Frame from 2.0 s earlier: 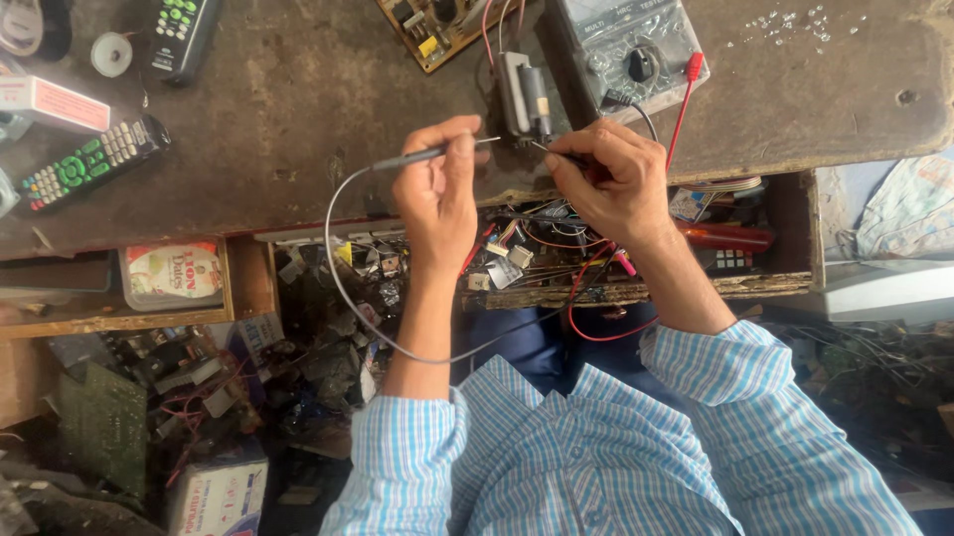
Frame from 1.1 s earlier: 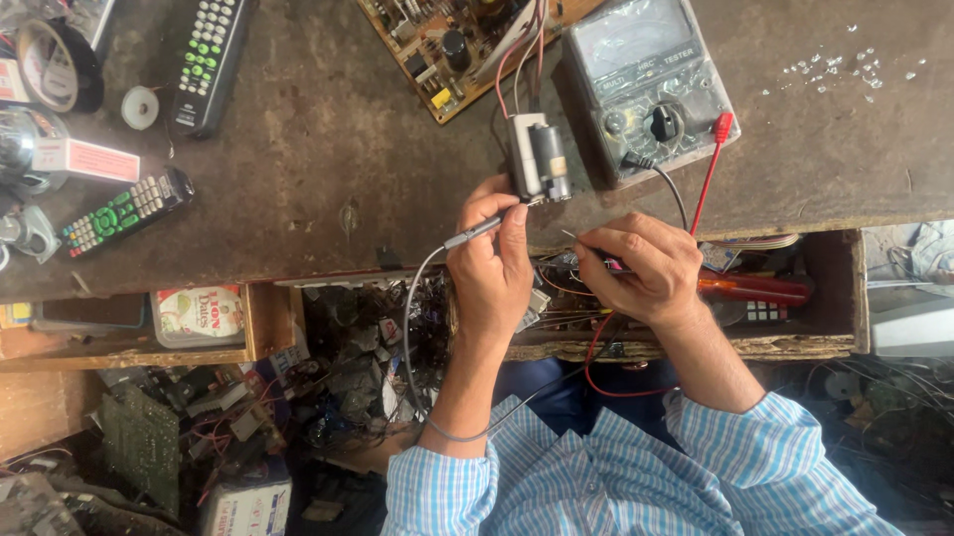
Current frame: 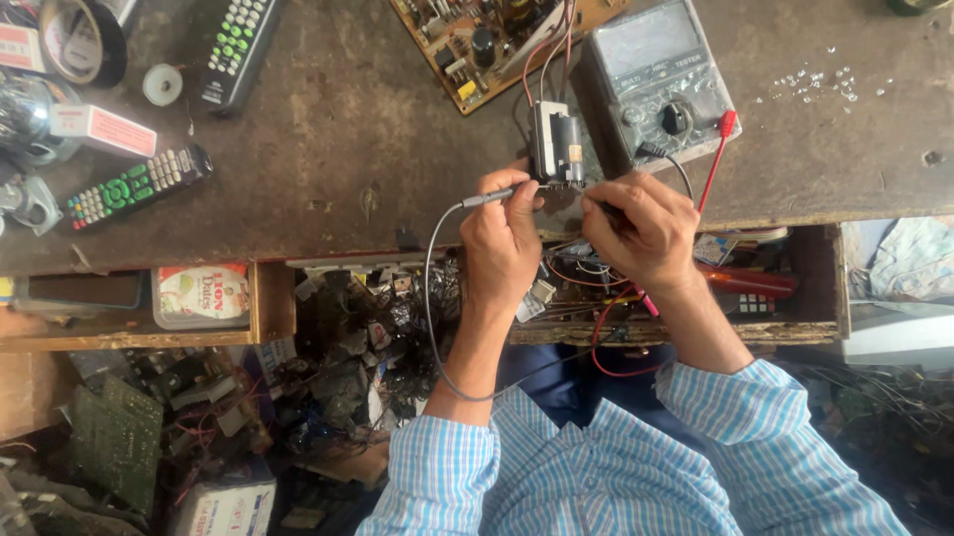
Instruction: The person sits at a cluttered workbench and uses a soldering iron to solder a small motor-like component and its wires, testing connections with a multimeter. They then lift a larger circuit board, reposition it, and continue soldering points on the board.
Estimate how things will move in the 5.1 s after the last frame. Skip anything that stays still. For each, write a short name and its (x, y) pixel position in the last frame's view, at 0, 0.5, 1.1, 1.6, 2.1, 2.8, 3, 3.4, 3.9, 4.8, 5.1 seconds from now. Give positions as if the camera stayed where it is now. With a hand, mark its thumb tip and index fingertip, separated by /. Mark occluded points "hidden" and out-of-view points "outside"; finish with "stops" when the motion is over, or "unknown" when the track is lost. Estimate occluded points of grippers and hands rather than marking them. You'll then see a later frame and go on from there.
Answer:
black multimeter probe: (495, 195) (490, 222) (493, 222) (502, 229) (513, 230) (554, 282) (579, 271) (592, 259) (590, 259) (575, 264) (575, 266)
red multimeter probe: (608, 210) (602, 237) (606, 241) (597, 252) (608, 252) (669, 280) (679, 275) (693, 265) (684, 264) (672, 273) (672, 274)
motor-like flyback transformer with wires: (559, 144) (554, 161) (554, 164) (561, 167) (571, 169) (595, 168) (595, 168) (595, 168) (595, 168) (584, 174) (584, 173)
left hand: (528, 182)/(522, 175) (524, 215)/(516, 207) (528, 214)/(520, 209) (538, 220)/(529, 212) (547, 222)/(539, 215) (586, 263)/(571, 252) (605, 257)/(593, 245) (626, 241)/(610, 226) (625, 241)/(608, 223) (601, 243)/(590, 234) (602, 243)/(589, 234)
right hand: (589, 194)/(593, 184) (580, 228)/(584, 221) (586, 232)/(589, 228) (576, 246)/(580, 236) (586, 245)/(589, 235) (639, 264)/(655, 259) (649, 261)/(668, 256) (663, 251)/(682, 246) (655, 250)/(673, 244) (644, 259)/(660, 256) (643, 260)/(660, 257)

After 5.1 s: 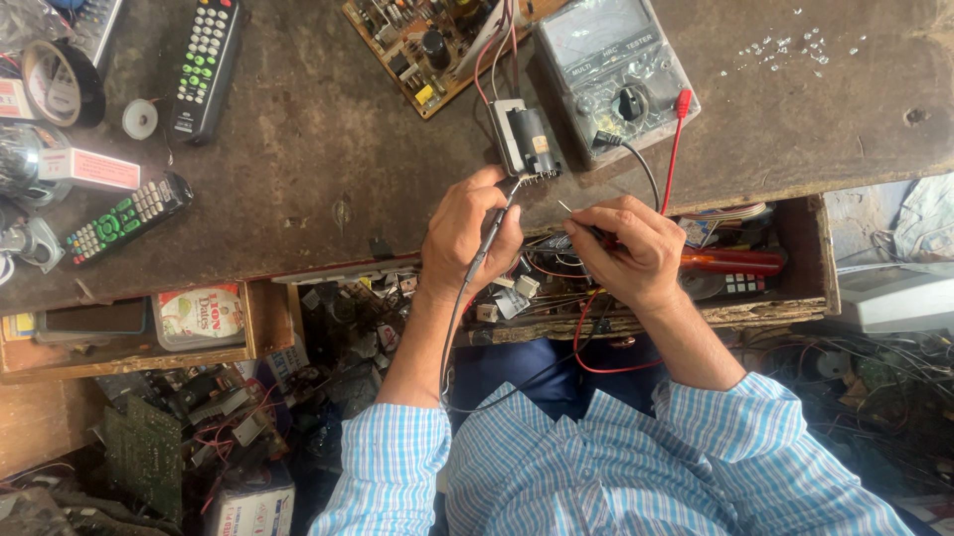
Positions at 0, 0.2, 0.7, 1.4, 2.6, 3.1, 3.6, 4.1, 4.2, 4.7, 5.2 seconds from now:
black multimeter probe: (492, 232) (490, 231) (489, 229) (484, 242) (457, 259) stops
red multimeter probe: (598, 231) (597, 231) (595, 233) (591, 243) (552, 235) (558, 236) stops
left hand: (518, 206)/(501, 198) (516, 208)/(501, 198) (517, 204)/(506, 191) (509, 218)/(503, 206) (477, 237)/(468, 225) (478, 233)/(469, 224) stops
right hand: (569, 220)/(582, 214) (568, 221)/(580, 216) (567, 220)/(580, 215) (565, 234)/(576, 223) (526, 224)/(526, 215) (533, 224)/(535, 214) (537, 221)/(539, 215) (535, 219)/(535, 210) (534, 220)/(534, 211) (534, 219)/(534, 210) (539, 217)/(541, 215)

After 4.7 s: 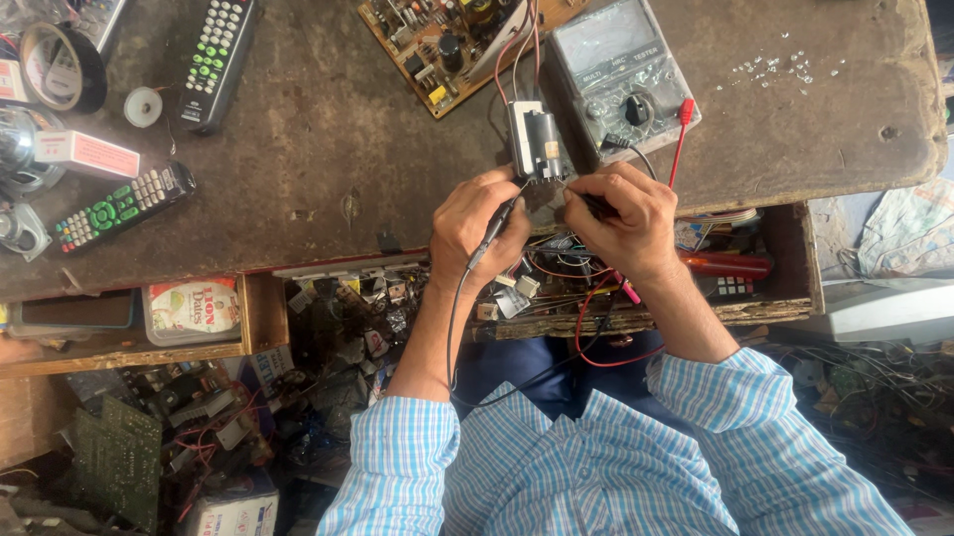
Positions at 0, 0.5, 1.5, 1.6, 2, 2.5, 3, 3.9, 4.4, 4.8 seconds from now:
analog multimeter: (623, 79) (623, 79) (623, 79) (623, 79) (623, 79) (623, 79) (651, 57) hidden hidden hidden
black multimeter probe: (498, 222) (501, 223) (497, 225) (494, 227) (507, 252) (620, 278) (775, 219) (759, 270) (585, 209) (463, 166)
red multimeter probe: (596, 204) (599, 206) (593, 207) (592, 211) (620, 258) (662, 301) (805, 246) (774, 278) (367, 19) (344, 85)
left hand: (517, 202)/(513, 190) (520, 202)/(516, 190) (516, 207)/(510, 196) (516, 208)/(510, 197) (544, 238)/(531, 217) (677, 267)/(665, 262) outside unknown
right hand: (575, 195)/(577, 185) (579, 194)/(584, 190) (574, 200)/(578, 194) (572, 204)/(575, 197) (601, 251)/(612, 241) (678, 264)/(686, 244) (856, 148)/(859, 140) (788, 224)/(786, 217) outside (237, 22)/outside

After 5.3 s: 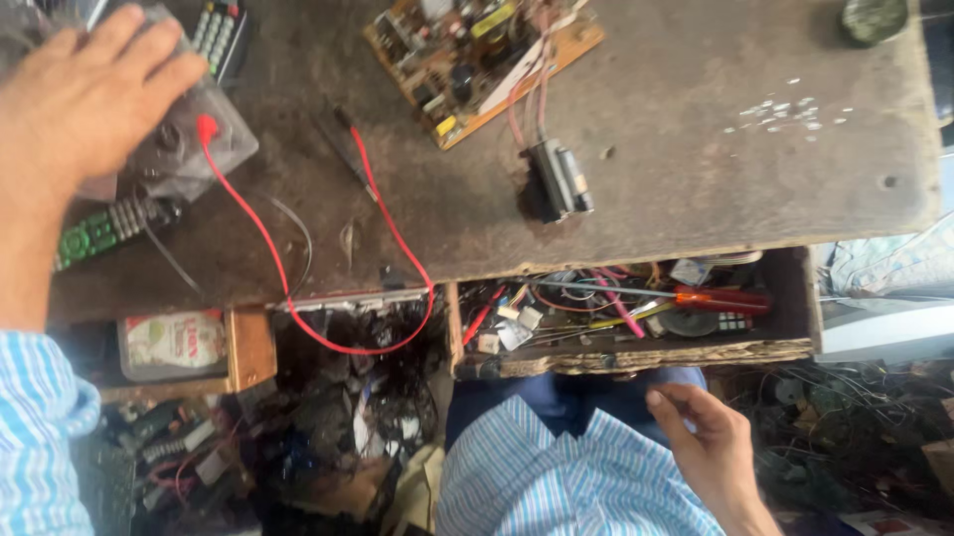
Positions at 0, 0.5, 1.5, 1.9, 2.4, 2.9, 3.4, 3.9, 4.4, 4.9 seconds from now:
analog multimeter: (171, 127) (190, 113) stops
motor-like flyback transformer with wires: (558, 179) (558, 179) (552, 182) (556, 181) (569, 175) (559, 179) (555, 182) (557, 181) (553, 162) (564, 154)
yellow soldering iron: hidden hidden (663, 268) (866, 378) (944, 274) outside outside outside (792, 351) (749, 337)
left hand: (143, 99)/(196, 47) (291, 379)/(275, 345) (604, 162)/(540, 137) (611, 185)/(592, 187) (619, 181)/(592, 193) (625, 171)/(593, 177) (627, 169)/(590, 186) (618, 171)/(575, 170) (585, 166)/(588, 138) (592, 157)/(577, 110)
right hand: (648, 395)/(649, 386) (671, 335)/(676, 333) (669, 256)/(652, 269) (873, 379)/(849, 362) outside outside outside outside (804, 395)/(804, 361) (763, 360)/(776, 338)

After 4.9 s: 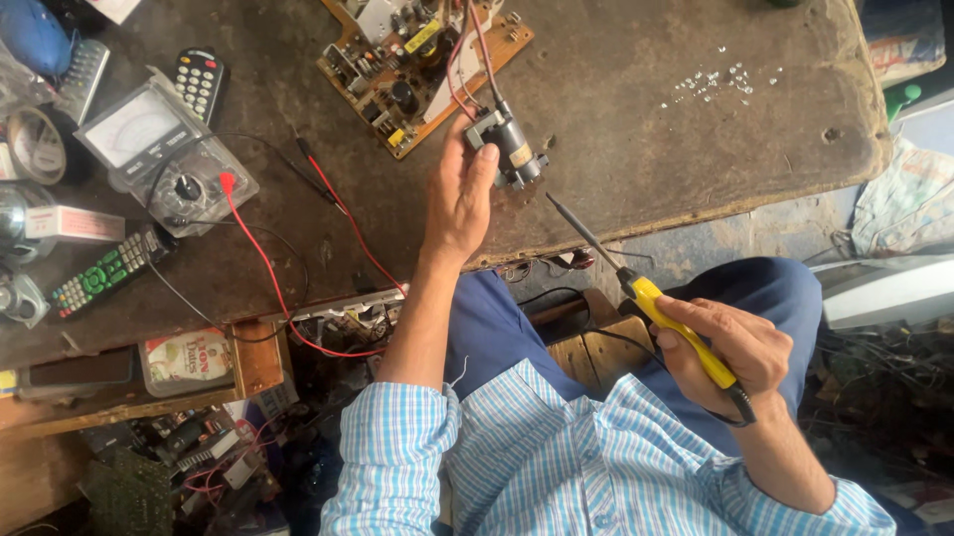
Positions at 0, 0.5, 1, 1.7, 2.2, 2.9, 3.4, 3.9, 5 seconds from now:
yellow soldering iron: (650, 298) (628, 281) (623, 279) (620, 281) (616, 284) (619, 294) (612, 289) (607, 291) (623, 285)
right hand: (666, 318)/(672, 295) (647, 308)/(647, 282) (642, 304)/(641, 280) (638, 308)/(634, 283) (631, 314)/(627, 294) (631, 318)/(632, 299) (626, 315)/(625, 295) (621, 325)/(615, 302) (646, 316)/(645, 294)

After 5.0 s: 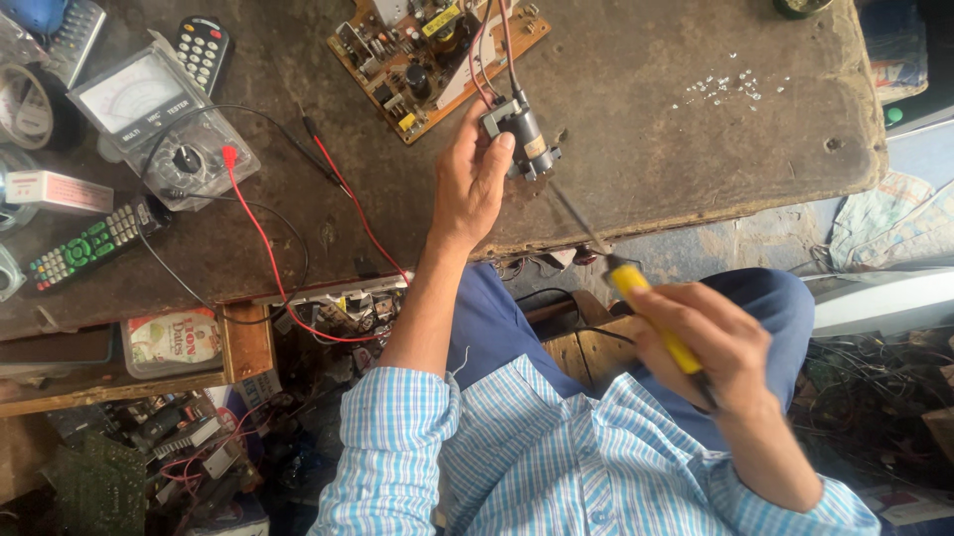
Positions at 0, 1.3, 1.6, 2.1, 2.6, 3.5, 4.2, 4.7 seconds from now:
yellow soldering iron: (629, 281) (658, 267) (648, 268) (639, 266) (636, 259) (622, 263) (617, 265) (612, 270)
left hand: (505, 136)/(493, 92) (491, 125)/(494, 87) stops
right hand: (650, 313)/(652, 291) (683, 288)/(685, 272) (668, 291)/(673, 273) (657, 291)/(661, 272) (652, 284)/(656, 267) (636, 290)/(637, 272) stops

